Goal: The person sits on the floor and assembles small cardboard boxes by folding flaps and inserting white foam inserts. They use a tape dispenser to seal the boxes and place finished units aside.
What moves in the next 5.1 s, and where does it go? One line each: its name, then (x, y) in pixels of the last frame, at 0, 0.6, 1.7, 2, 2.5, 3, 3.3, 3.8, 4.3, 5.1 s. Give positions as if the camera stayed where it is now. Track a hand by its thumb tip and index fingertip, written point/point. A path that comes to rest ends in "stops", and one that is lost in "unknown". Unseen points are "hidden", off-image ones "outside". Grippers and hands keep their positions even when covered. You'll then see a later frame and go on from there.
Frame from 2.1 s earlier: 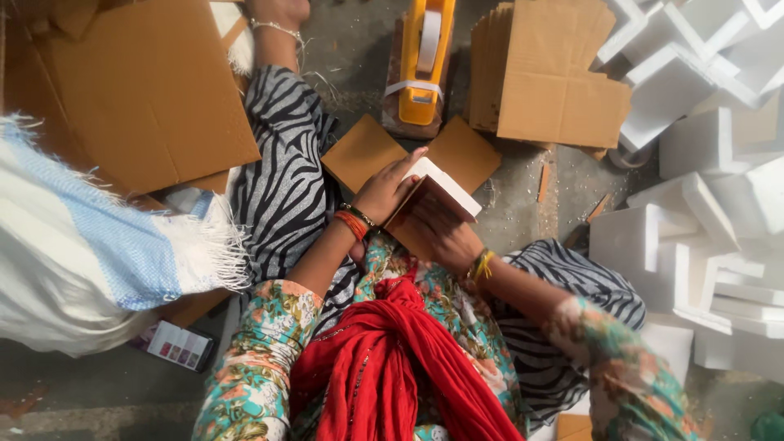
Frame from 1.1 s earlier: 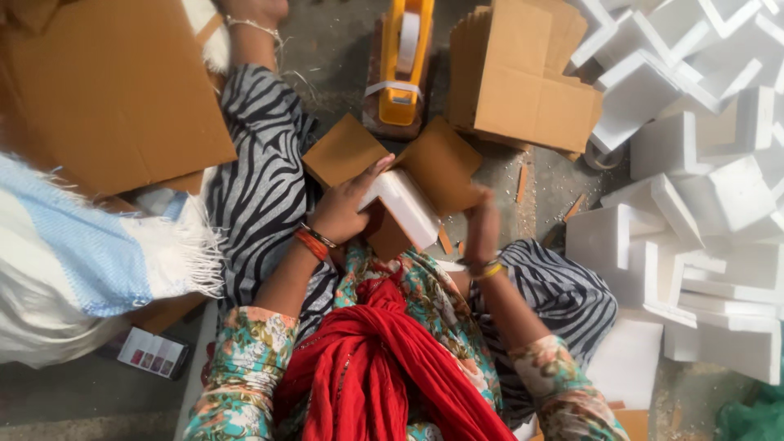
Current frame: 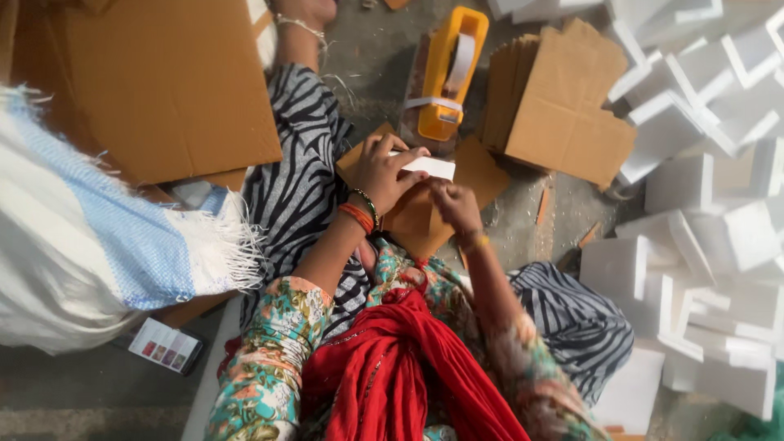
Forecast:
white foam corner insert: (425, 169) (430, 176) (427, 180) (431, 172) (433, 172) (436, 196) (423, 150) (424, 171) (421, 164) (430, 167)
L-shaped orange cardboard piece: (410, 211) (415, 211) (406, 215) (408, 210) (413, 211) (417, 220) (420, 189) (407, 208) stops
left hand: (424, 178)/(426, 155) (405, 173)/(435, 162) (424, 184)/(432, 164) (426, 177)/(432, 156) (420, 179)/(433, 157) (415, 187)/(440, 180) (394, 173)/(399, 153) (420, 179)/(424, 156) (416, 174)/(423, 153) (409, 176)/(435, 156)
right hand: (432, 190)/(436, 202) (444, 156)/(436, 158) (460, 113)/(453, 117) (460, 165)/(451, 180) (429, 183)/(440, 157) (443, 175)/(435, 175) (460, 185)/(454, 173) (449, 174)/(449, 155) (449, 175)/(442, 186) (437, 151)/(430, 154)

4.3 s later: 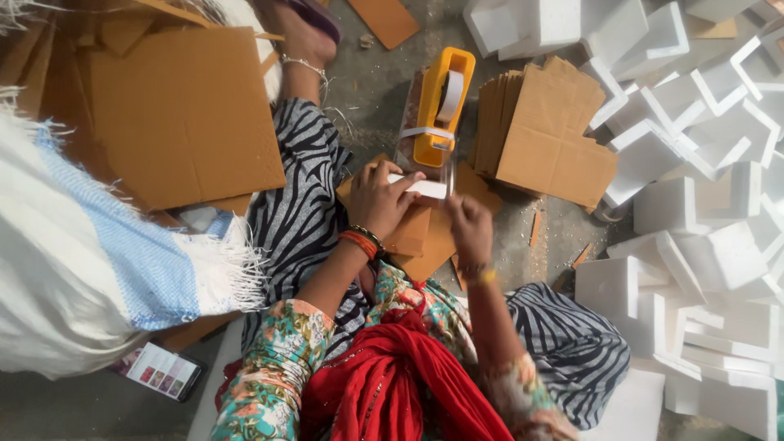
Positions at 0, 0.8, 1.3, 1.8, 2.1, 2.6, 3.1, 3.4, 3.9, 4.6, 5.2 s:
white foam corner insert: (420, 187) (428, 189) (509, 242) (437, 237) (433, 238) (440, 238) (441, 242) (462, 251) hidden hidden hidden
L-shaped orange cardboard piece: (408, 227) (413, 226) (474, 265) hidden hidden hidden hidden hidden hidden hidden hidden
L-shaped brown cardboard piece: hidden hidden (510, 214) (453, 239) (445, 245) (453, 240) (454, 255) (478, 279) hidden hidden hidden
white foam corner insert: (606, 92) (606, 92) (606, 92) (606, 92) (606, 92) (606, 92) (606, 92) (606, 92) (606, 92) (629, 97) (437, 240)
L-shaped brown cardboard piece: (437, 243) (437, 243) (437, 243) (437, 243) (437, 243) (437, 243) (437, 243) (437, 243) (437, 243) (437, 243) (418, 205)
left hand: (416, 197)/(421, 177) (409, 199)/(433, 179) (446, 234)/(446, 201) (431, 223)/(422, 194) (436, 217)/(431, 195) (443, 208)/(432, 185) (447, 244)/(436, 199) (460, 307)/(479, 256) (420, 237)/(427, 223) (401, 219)/(391, 195) (387, 210)/(379, 165)
right hand: (447, 197)/(441, 208) (434, 175)/(428, 179) (530, 246)/(522, 224) (457, 143)/(459, 144) (452, 201)/(450, 197) (447, 193)/(460, 185) (476, 166)/(458, 177) (483, 235)/(480, 204) (666, 146)/(678, 138) (645, 106)/(658, 102) (471, 255)/(464, 234)

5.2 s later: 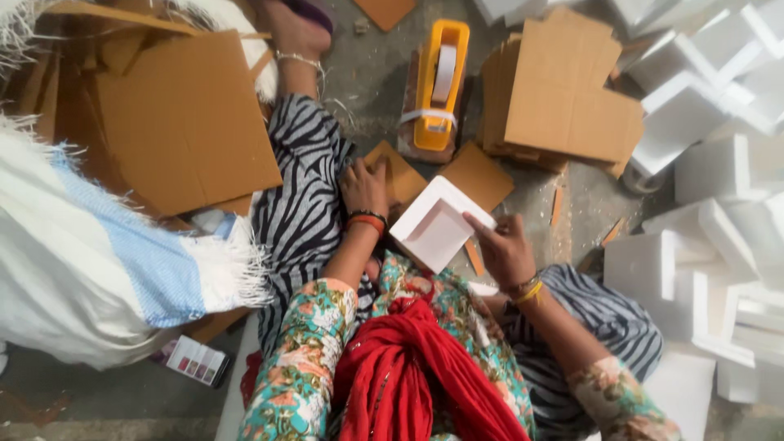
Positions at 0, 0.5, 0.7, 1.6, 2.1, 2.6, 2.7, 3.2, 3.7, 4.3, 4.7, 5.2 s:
white foam corner insert: (440, 223) (436, 227) (435, 225) (441, 225) (443, 221) (436, 253) (433, 255) (437, 193) (441, 201) (461, 208) (440, 223) (411, 186)
L-shaped brown cardboard piece: (404, 190) (399, 195) (399, 192) (468, 185) (475, 181) (474, 176) (474, 175) (473, 171) (478, 175) (482, 179) (491, 197) (429, 177)
L-shaped orange cardboard piece: (557, 100) (557, 100) (557, 100) (557, 100) (558, 115) (477, 189) (444, 201) (433, 239) (434, 251) (445, 237) (426, 251) (411, 223)
left hand: (394, 198)/(380, 154) (388, 183)/(382, 164) (388, 180)/(389, 165) (422, 223)/(428, 174) (420, 216)/(434, 170) (431, 207)/(433, 167) (430, 207)/(432, 167) (434, 204)/(435, 170) (429, 211)/(437, 175) (443, 214)/(441, 166) (411, 224)/(429, 179) (405, 203)/(385, 150)
right hand: (479, 235)/(467, 215) (473, 239)/(464, 218) (470, 240)/(462, 217) (473, 240)/(467, 213) (511, 149)/(520, 110) (520, 203)/(521, 181) (484, 230)/(492, 194) (450, 269)/(431, 236) (442, 278)/(429, 259) (435, 286)/(433, 240) (565, 201)/(549, 206) (443, 177)/(438, 185)

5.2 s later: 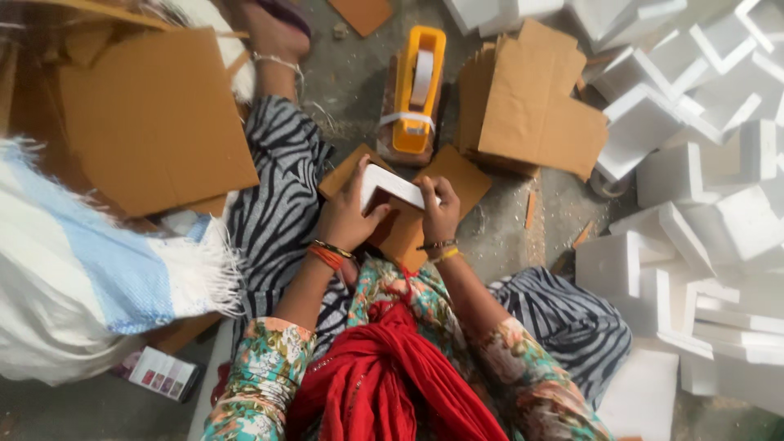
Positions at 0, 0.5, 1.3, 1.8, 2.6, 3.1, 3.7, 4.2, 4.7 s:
white foam corner insert: (392, 190) (396, 168) (403, 176) (420, 228) (402, 172) (406, 169) (409, 172) (415, 190) (407, 175)
L-shaped brown cardboard piece: (410, 181) hidden hidden (409, 203) hidden hidden hidden (410, 165) hidden
L-shaped orange cardboard piece: (392, 227) (383, 208) (387, 216) (408, 250) (389, 214) (391, 212) (394, 213) (409, 220) (386, 214)
left hand: (386, 206)/(366, 153) (391, 171)/(392, 153) (389, 183)/(402, 160) (398, 225)/(420, 216) (400, 177)/(406, 159) (403, 174)/(404, 154) (390, 180)/(411, 157) (383, 190)/(399, 177) (402, 176)/(408, 158)
right hand: (424, 182)/(419, 189) (422, 101)/(428, 115) (417, 143)/(408, 149) (435, 195)/(430, 189) (434, 133)/(431, 128) (415, 186)/(418, 190) (417, 148)/(419, 152) (446, 193)/(440, 181) (429, 157)/(426, 147)

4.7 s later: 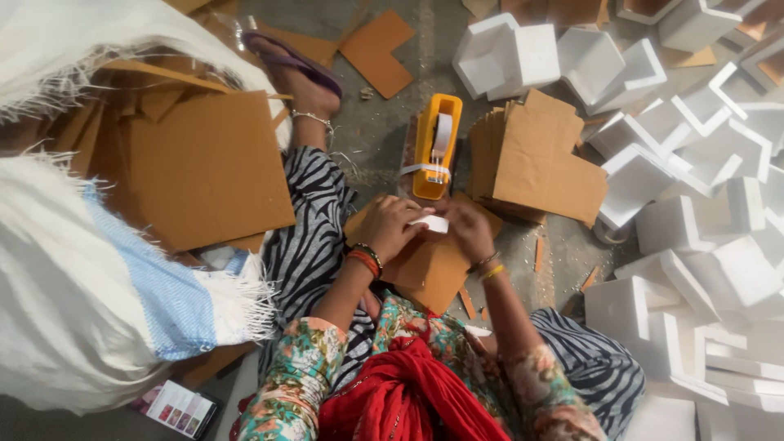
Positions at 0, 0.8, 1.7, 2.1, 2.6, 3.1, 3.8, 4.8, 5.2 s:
white foam corner insert: (430, 224) (436, 222) (505, 282) (432, 253) (430, 257) (436, 254) (468, 267) hidden hidden
L-shaped brown cardboard piece: hidden hidden (499, 248) (454, 263) (443, 263) (453, 260) (484, 291) hidden hidden
L-shaped orange cardboard piece: (410, 260) (418, 260) (491, 308) hidden hidden hidden hidden hidden hidden
left hand: (425, 225)/(431, 209) (433, 222)/(431, 207) (465, 270)/(468, 239) (436, 242)/(424, 215) (431, 226)/(428, 213) (443, 234)/(434, 214) (472, 320)/(493, 272) (432, 245)/(429, 225) (431, 243)/(430, 231)
right hand: (448, 208)/(445, 199) (432, 236)/(448, 235) (541, 252)/(513, 233) (476, 224)/(477, 216) (448, 214)/(451, 210) (446, 203)/(460, 210) (484, 258)/(487, 232) (617, 191)/(611, 171) (631, 218)/(648, 215)

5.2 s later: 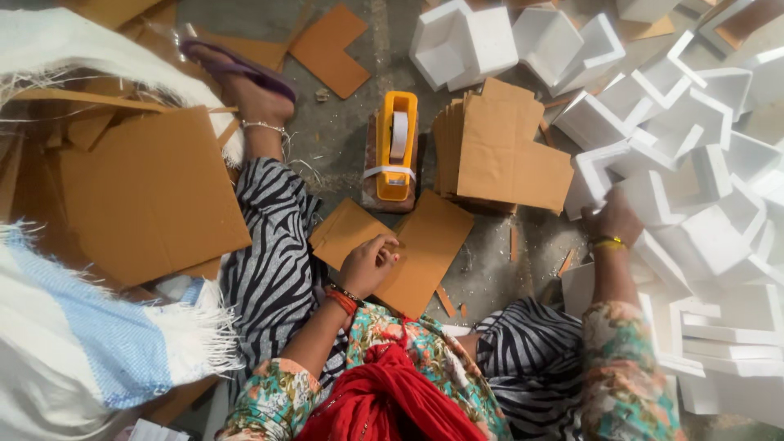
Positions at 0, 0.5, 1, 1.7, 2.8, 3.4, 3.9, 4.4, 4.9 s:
white foam corner insert: (603, 178) (466, 253) (414, 264) (411, 270) (401, 272) (405, 246) (424, 257) (407, 270) (393, 258)
L-shaped brown cardboard piece: (410, 260) (380, 266) (356, 261) (412, 227) (414, 222) (409, 232) (428, 240) (431, 250) (391, 254)
L-shaped orange cardboard piece: (506, 159) (506, 159) (506, 159) (506, 159) (411, 274) (410, 280) (413, 286) (399, 302) (394, 291)
left hand: (394, 254)/(392, 242) (360, 256)/(342, 226) (355, 258)/(340, 219) (394, 265)/(393, 220) (396, 261)/(393, 227) (396, 256)/(394, 226) (404, 255)/(400, 225) (380, 282)/(384, 234) (368, 274)/(362, 222)
right hand: (593, 202)/(610, 198) (432, 283)/(440, 284) (425, 255)/(430, 225) (448, 205)/(463, 160) (448, 314)/(447, 284) (424, 310)/(394, 287) (417, 308)/(402, 275) (459, 276)/(462, 275) (429, 260)/(424, 259)

